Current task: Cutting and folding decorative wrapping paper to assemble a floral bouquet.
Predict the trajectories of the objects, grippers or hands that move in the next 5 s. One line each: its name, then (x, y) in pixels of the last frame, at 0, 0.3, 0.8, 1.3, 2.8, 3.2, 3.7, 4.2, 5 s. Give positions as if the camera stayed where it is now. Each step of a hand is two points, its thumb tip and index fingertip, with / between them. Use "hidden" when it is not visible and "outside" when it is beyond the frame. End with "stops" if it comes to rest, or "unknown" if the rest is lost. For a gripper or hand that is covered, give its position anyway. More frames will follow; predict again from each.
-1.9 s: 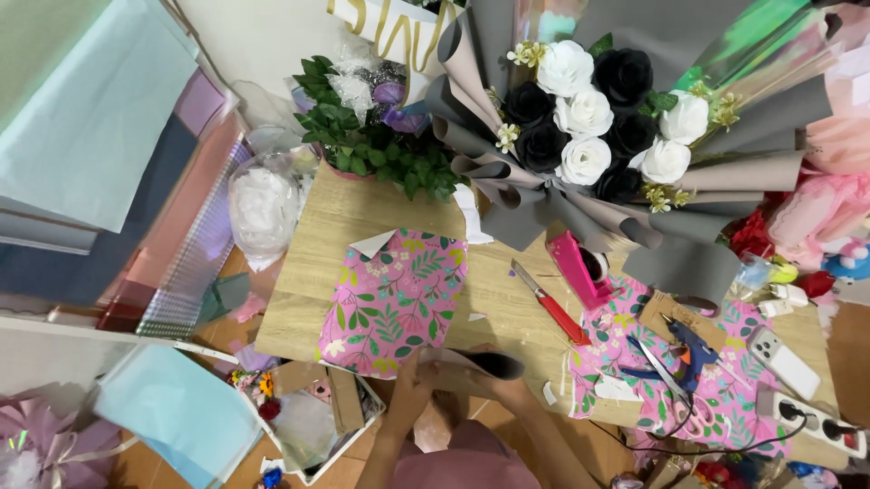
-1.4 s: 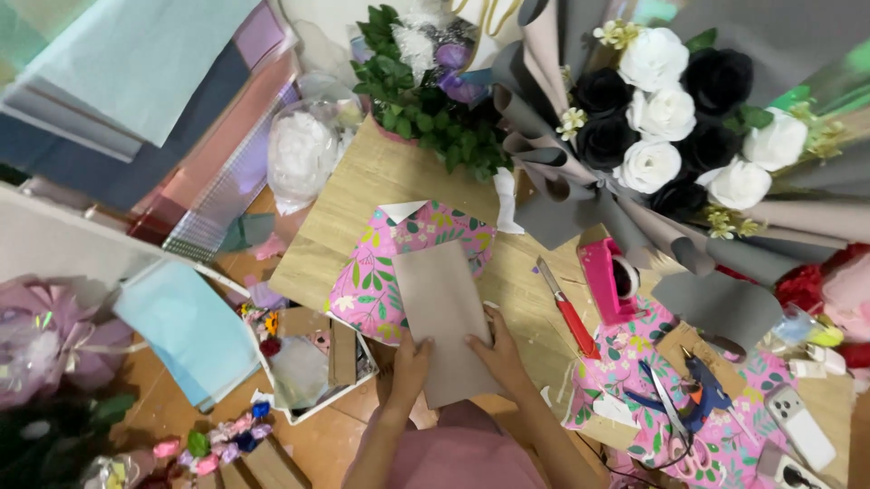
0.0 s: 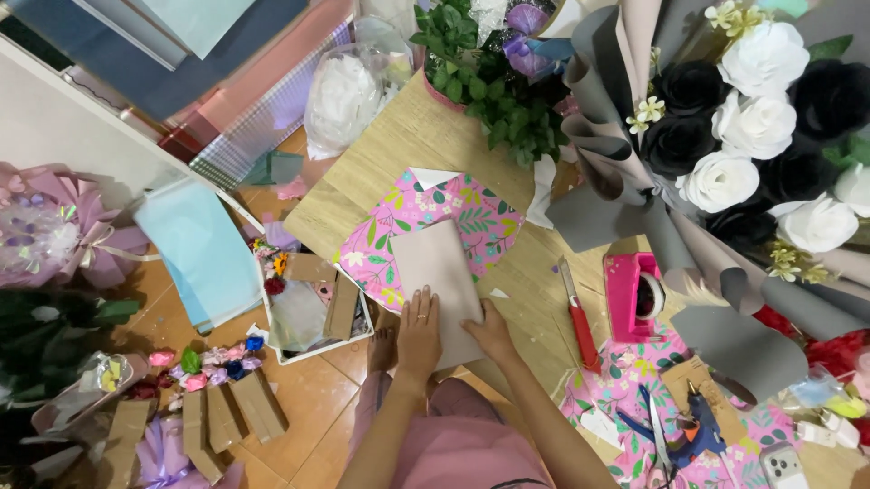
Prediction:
red utility knife: (579, 319) (579, 319) (563, 334) (499, 368) (522, 372) (519, 363) (502, 325) (477, 246) (574, 330)
left hand: (432, 325)/(435, 295) (432, 319)/(436, 295) (435, 318)/(439, 289) (437, 313)/(443, 286) (428, 325)/(451, 283) (427, 329)/(449, 284) (432, 319)/(448, 277) (431, 296)/(442, 271) (432, 330)/(426, 332)
right hand: (462, 322)/(471, 305) (533, 313)/(564, 292) (552, 346)/(561, 331) (480, 379)/(490, 369) (517, 388)/(516, 372) (514, 380)/(514, 360) (495, 337)/(494, 325) (470, 259)/(474, 248) (583, 290)/(610, 271)

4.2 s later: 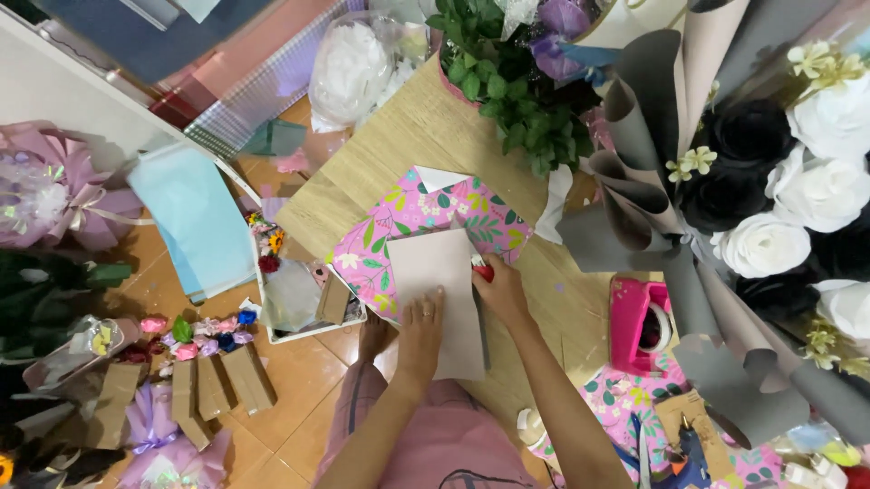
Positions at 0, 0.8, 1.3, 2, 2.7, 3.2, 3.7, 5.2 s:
taupe and grey wrapping paper sheet: (436, 296) (438, 305) (415, 325) (187, 404) (297, 401) (502, 307) (485, 356) (578, 327)
red utility knife: (481, 268) (582, 361) stops
black and white rose bouquet: (754, 211) (754, 211) (762, 198) (455, 215) (407, 239) stops
left hand: (428, 314)/(442, 290) (426, 344)/(420, 342) (384, 369)/(385, 371) (151, 436)/(138, 417) (237, 431)/(228, 392) (485, 408)/(485, 372) (416, 345)/(413, 345) (549, 340)/(543, 335)
right hand: (473, 274)/(478, 262) (589, 321)/(620, 304) (628, 253)/(624, 252) (510, 332)/(511, 308) (492, 295)/(495, 293) (530, 379)/(532, 359) (514, 412)/(521, 403) (640, 395)/(649, 380)

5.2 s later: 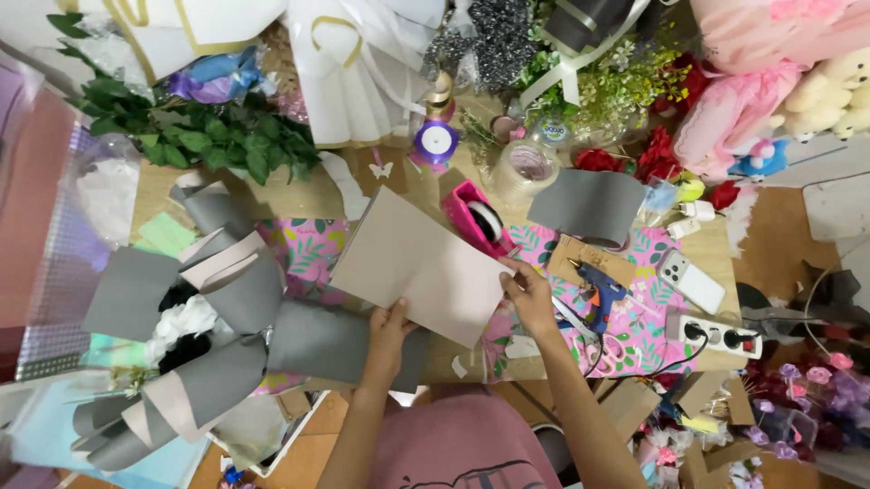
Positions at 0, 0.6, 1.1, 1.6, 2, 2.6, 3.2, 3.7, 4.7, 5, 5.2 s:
taupe and grey wrapping paper sheet: (421, 266) (462, 270) (529, 292) (503, 278) (473, 304) (532, 282) (487, 297) (439, 305) (395, 300) (280, 313) (279, 314)
taupe and grey wrapping paper sheet: hidden hidden hidden hidden (504, 229) (440, 268) (447, 291) stops
pink-handled scissors: (595, 340) (595, 340) (595, 340) (595, 340) (595, 340) (595, 340) (595, 340) (595, 340) (577, 310) (568, 313) (526, 293)
left hand: (405, 296)/(408, 293) (439, 291)/(435, 279) (486, 314)/(474, 320) (464, 300)/(460, 312) (427, 292)/(431, 283) (396, 258)/(395, 253) (454, 262)/(442, 254) (415, 293)/(418, 301) (353, 302)/(350, 285) (253, 349)/(241, 326) (250, 351)/(239, 330)
right hand: (504, 277)/(502, 260) (534, 316)/(535, 301) (584, 324)/(592, 308) (543, 316)/(550, 316) (516, 306)/(511, 296) (555, 293)/(553, 276) (512, 298)/(506, 285) (550, 327)/(541, 317) (577, 325)/(583, 306) (566, 294)/(570, 283) (533, 303)/(527, 291)

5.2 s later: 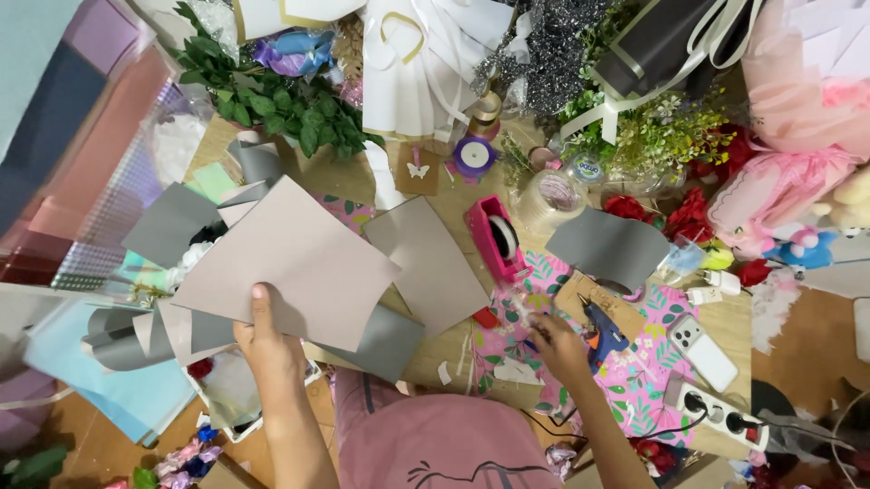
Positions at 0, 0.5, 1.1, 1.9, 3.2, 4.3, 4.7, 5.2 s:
taupe and grey wrapping paper sheet: (290, 266) (345, 276) (411, 300) (475, 297) (346, 339) (464, 311) (473, 309) (472, 308)
pink-handled scissors: (527, 319) (522, 337) (590, 351) (609, 327) (527, 317) (610, 334) (623, 337) (621, 333)
left hand: (254, 289)/(251, 272) (309, 280)/(310, 262) (381, 276)/(389, 270) (468, 258)/(469, 264) (299, 344)/(302, 336) (443, 281)/(455, 296) (461, 279)/(417, 293) (461, 279)/(427, 299)
right hand: (531, 331)/(529, 318) (549, 347)/(546, 328) (583, 361)/(573, 341) (606, 369)/(594, 320) (545, 338)/(526, 311) (614, 372)/(591, 322) (626, 357)/(602, 327) (627, 358)/(606, 323)

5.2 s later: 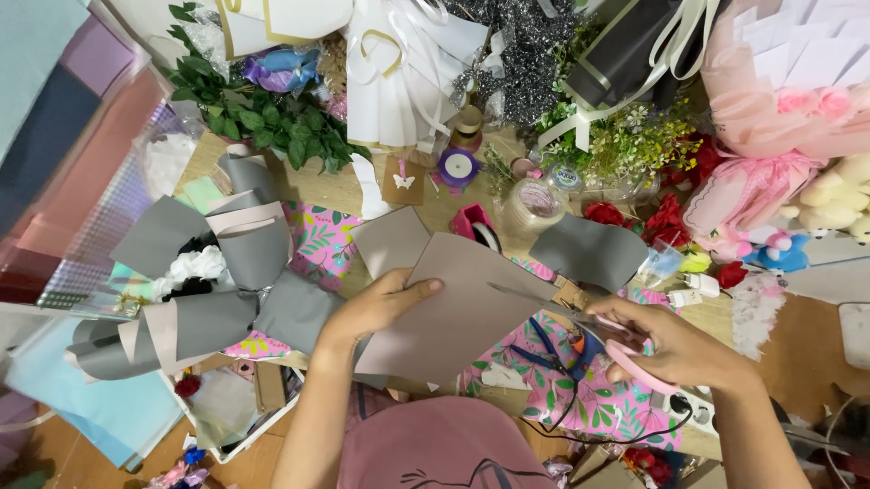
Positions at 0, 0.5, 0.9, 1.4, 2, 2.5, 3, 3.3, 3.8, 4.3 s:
taupe and grey wrapping paper sheet: (453, 310) (451, 309) (462, 319) (468, 329) (475, 347) (476, 349) (471, 357) (436, 343) (358, 349) (381, 353)
pink-handled scissors: (593, 327) (591, 326) (581, 329) (572, 327) (570, 337) (563, 331) (553, 354) (559, 339) (522, 313) (518, 325)
left hand: (441, 281)/(409, 301) (440, 279)/(398, 293) (453, 287)/(463, 301) (468, 296)/(472, 317) (476, 309)/(473, 328) (482, 314)/(474, 337) (482, 320)/(476, 339) (428, 298)/(409, 291) (308, 321)/(310, 331) (332, 323)/(339, 333)
right hand: (603, 354)/(582, 322) (611, 351)/(588, 317) (585, 379)/(573, 315) (571, 383)/(561, 293) (563, 377)/(559, 277) (563, 370)/(551, 312) (555, 376)/(545, 338) (549, 351)/(550, 329) (510, 328)/(530, 304) (428, 330)/(424, 310)

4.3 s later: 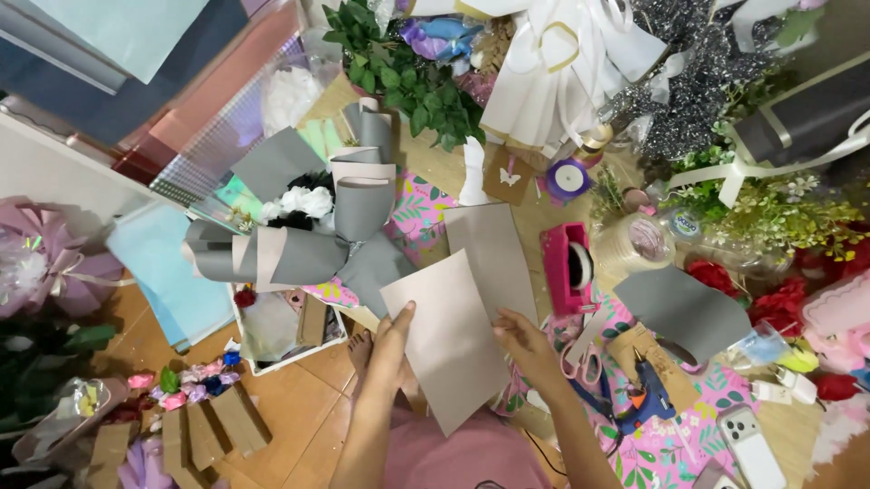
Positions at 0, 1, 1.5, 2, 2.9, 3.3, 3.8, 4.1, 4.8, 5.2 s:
taupe and grey wrapping paper sheet: (446, 337) (476, 290) (497, 273) (491, 264) (359, 291) (329, 298) (296, 338) (279, 334) (284, 370) (289, 373)
left hand: (412, 293)/(411, 303) (453, 256)/(453, 257) (470, 260)/(446, 245) (496, 275)/(488, 266) (344, 338)/(343, 274) (349, 387)/(309, 292) (256, 342)/(213, 365) (239, 371)/(283, 346) (242, 331)/(255, 343) (261, 331)/(268, 326)
right hand: (498, 330)/(498, 310) (511, 298)/(521, 273) (532, 278)/(535, 275) (523, 288)/(531, 285) (374, 339)/(389, 291) (381, 331)/(377, 315) (363, 317)/(402, 279) (282, 371)/(364, 291) (327, 339)/(346, 315) (331, 341)/(341, 319)

